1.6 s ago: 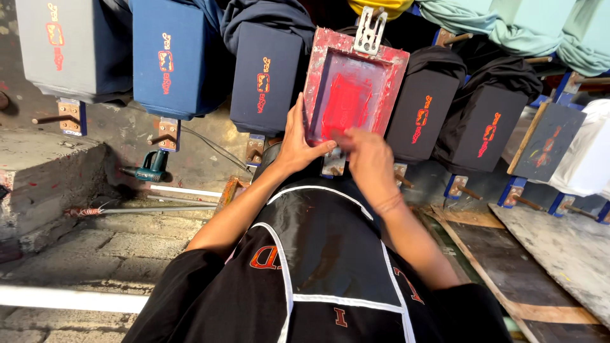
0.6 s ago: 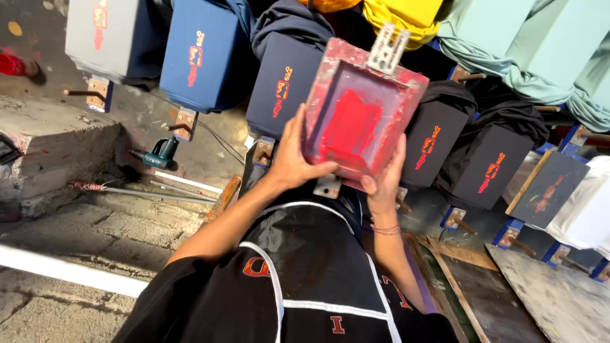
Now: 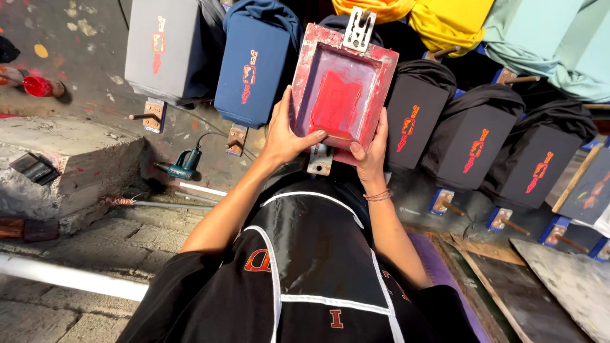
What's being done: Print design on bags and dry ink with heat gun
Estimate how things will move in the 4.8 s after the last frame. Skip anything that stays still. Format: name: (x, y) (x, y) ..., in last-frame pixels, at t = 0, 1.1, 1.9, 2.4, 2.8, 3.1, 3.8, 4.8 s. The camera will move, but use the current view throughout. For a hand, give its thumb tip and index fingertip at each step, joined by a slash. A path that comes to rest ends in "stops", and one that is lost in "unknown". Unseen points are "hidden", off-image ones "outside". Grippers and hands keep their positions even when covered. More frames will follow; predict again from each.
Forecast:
red screen frame with red ink: (343, 93) (335, 93) (332, 92) (326, 92) (247, 69) (237, 61) (234, 59) (226, 57)
small squeegee with red ink: (332, 137) (335, 98) (323, 141) (319, 140) (248, 117) (236, 112) (242, 95) (224, 105)
left hand: (325, 136)/(288, 85) (317, 141)/(285, 87) (317, 150)/(284, 84) (302, 156)/(269, 85) (227, 116)/(191, 65) (214, 110)/(185, 53) (214, 115)/(188, 54) (211, 113)/(180, 47)
right hand: (350, 141)/(385, 105) (344, 119)/(334, 101) (333, 155)/(329, 131) (342, 151)/(378, 108) (264, 114)/(304, 79) (251, 113)/(295, 77) (242, 102)/(235, 89) (218, 135)/(258, 78)

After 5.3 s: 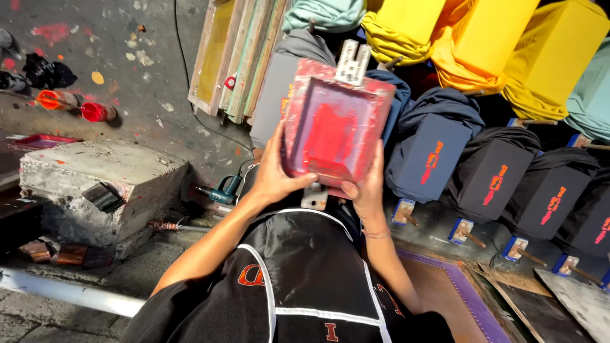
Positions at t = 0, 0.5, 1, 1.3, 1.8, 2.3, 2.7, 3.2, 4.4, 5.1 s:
red screen frame with red ink: (335, 128) (284, 101) (284, 96) (280, 94) (280, 98) (278, 95) (280, 100) (275, 102) (277, 106) hidden
small squeegee with red ink: (328, 170) (278, 142) (276, 136) (269, 136) (275, 137) (276, 143) (266, 140) (255, 138) (278, 127) (274, 147)
left hand: (318, 185)/(283, 118) (266, 146)/(233, 92) (262, 145)/(232, 88) (263, 147)/(236, 88) (260, 147)/(236, 91) (262, 151)/(234, 87) (260, 150)/(231, 87) (259, 144)/(229, 92) (248, 127)/(230, 96) unknown
right hand: (337, 187)/(380, 137) (286, 147)/(327, 112) (289, 153)/(329, 116) (261, 161)/(278, 118) (286, 144)/(275, 129) (287, 158)/(279, 143) (288, 153)/(328, 119) (250, 161)/(290, 108) (282, 139)/(290, 132) (282, 158)/(279, 149)

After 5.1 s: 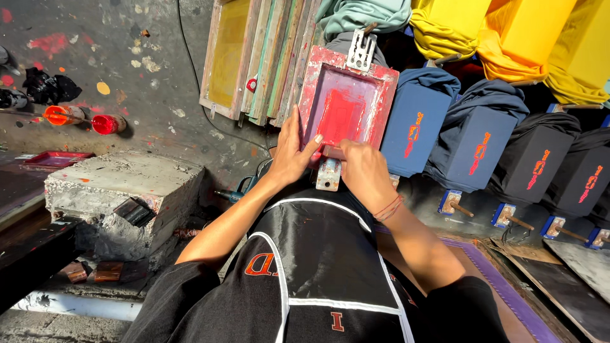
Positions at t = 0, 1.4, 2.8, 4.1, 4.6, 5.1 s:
small squeegee with red ink: (336, 152) (339, 143) (347, 111) (338, 140) (340, 153) (339, 147)
right hand: (345, 163)/(341, 154) (350, 151)/(350, 142) (357, 120)/(360, 113) (352, 152)/(345, 130) (354, 162)/(344, 148) (350, 159)/(344, 145)

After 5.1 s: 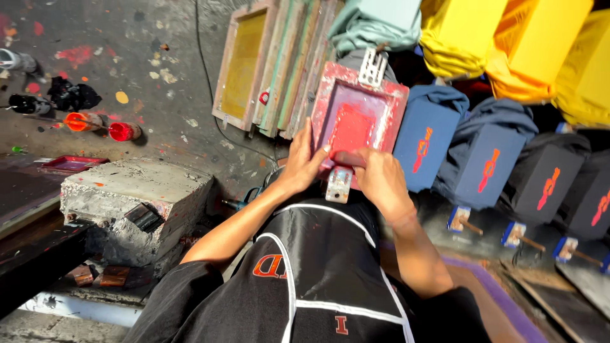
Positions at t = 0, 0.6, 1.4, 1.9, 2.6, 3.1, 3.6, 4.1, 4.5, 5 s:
small squeegee with red ink: (349, 158) (349, 156) (365, 92) (367, 83) (357, 147) (355, 139) (360, 120) (367, 98) (366, 97) (366, 87)
right hand: (360, 170)/(354, 156) (360, 166)/(357, 152) (374, 101)/(377, 97) (373, 91)/(373, 61) (364, 153)/(363, 137) (360, 147)/(361, 132) (366, 127)/(365, 114) (373, 107)/(372, 97) (372, 100)/(377, 92) (370, 89)/(373, 57)

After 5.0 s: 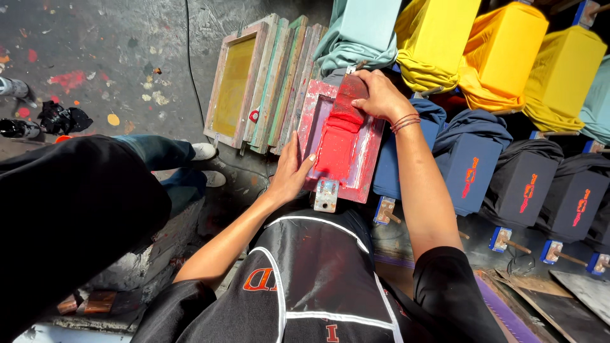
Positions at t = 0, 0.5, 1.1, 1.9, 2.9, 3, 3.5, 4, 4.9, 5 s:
red screen frame with red ink: (340, 141) (340, 142) (336, 150) (189, 204) outside outside outside outside outside outside
small squeegee with red ink: (350, 100) (354, 100) (342, 102) (146, 172) outside outside outside outside outside outside
left hand: (315, 153)/(294, 128) (312, 140)/(297, 123) (298, 160)/(281, 139) (159, 249)/(150, 239) outside outside outside outside outside outside
right hand: (354, 101)/(355, 72) (374, 165)/(386, 154) (385, 162)/(371, 148) (216, 180)/(206, 172) outside outside outside outside outside outside

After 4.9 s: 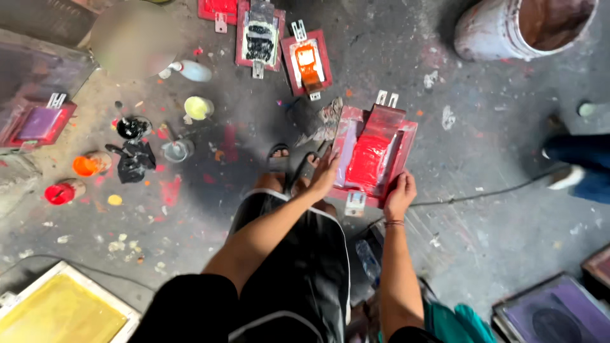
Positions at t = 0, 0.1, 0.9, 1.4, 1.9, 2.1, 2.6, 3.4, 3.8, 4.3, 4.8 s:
red screen frame with red ink: (370, 158) (374, 143) (354, 86) (355, 86) (355, 85) (355, 85) (355, 85) (355, 85) (355, 85) (355, 85) hidden
small squeegee with red ink: (384, 124) (385, 111) (355, 63) (356, 64) (356, 66) (356, 66) (356, 66) hidden hidden hidden hidden
red screen frame with clean purple mesh: (40, 124) (40, 124) (40, 124) (40, 124) (40, 124) (40, 124) (40, 124) (40, 124) (39, 123) outside outside
left hand: (341, 153)/(334, 145) (346, 142)/(339, 136) (346, 92)/(333, 91) (348, 95)/(333, 92) (352, 105)/(335, 107) (347, 124)/(339, 127) (172, 195)/(185, 191) (38, 190)/(40, 188) (47, 146)/(21, 130) outside outside
right hand: (406, 173)/(402, 165) (407, 159)/(402, 153) (379, 82)/(375, 82) (376, 85)/(373, 85) (384, 84)/(386, 82) (379, 104)/(381, 104) (266, 155)/(268, 154) (67, 127)/(66, 123) (56, 123)/(27, 108) outside outside

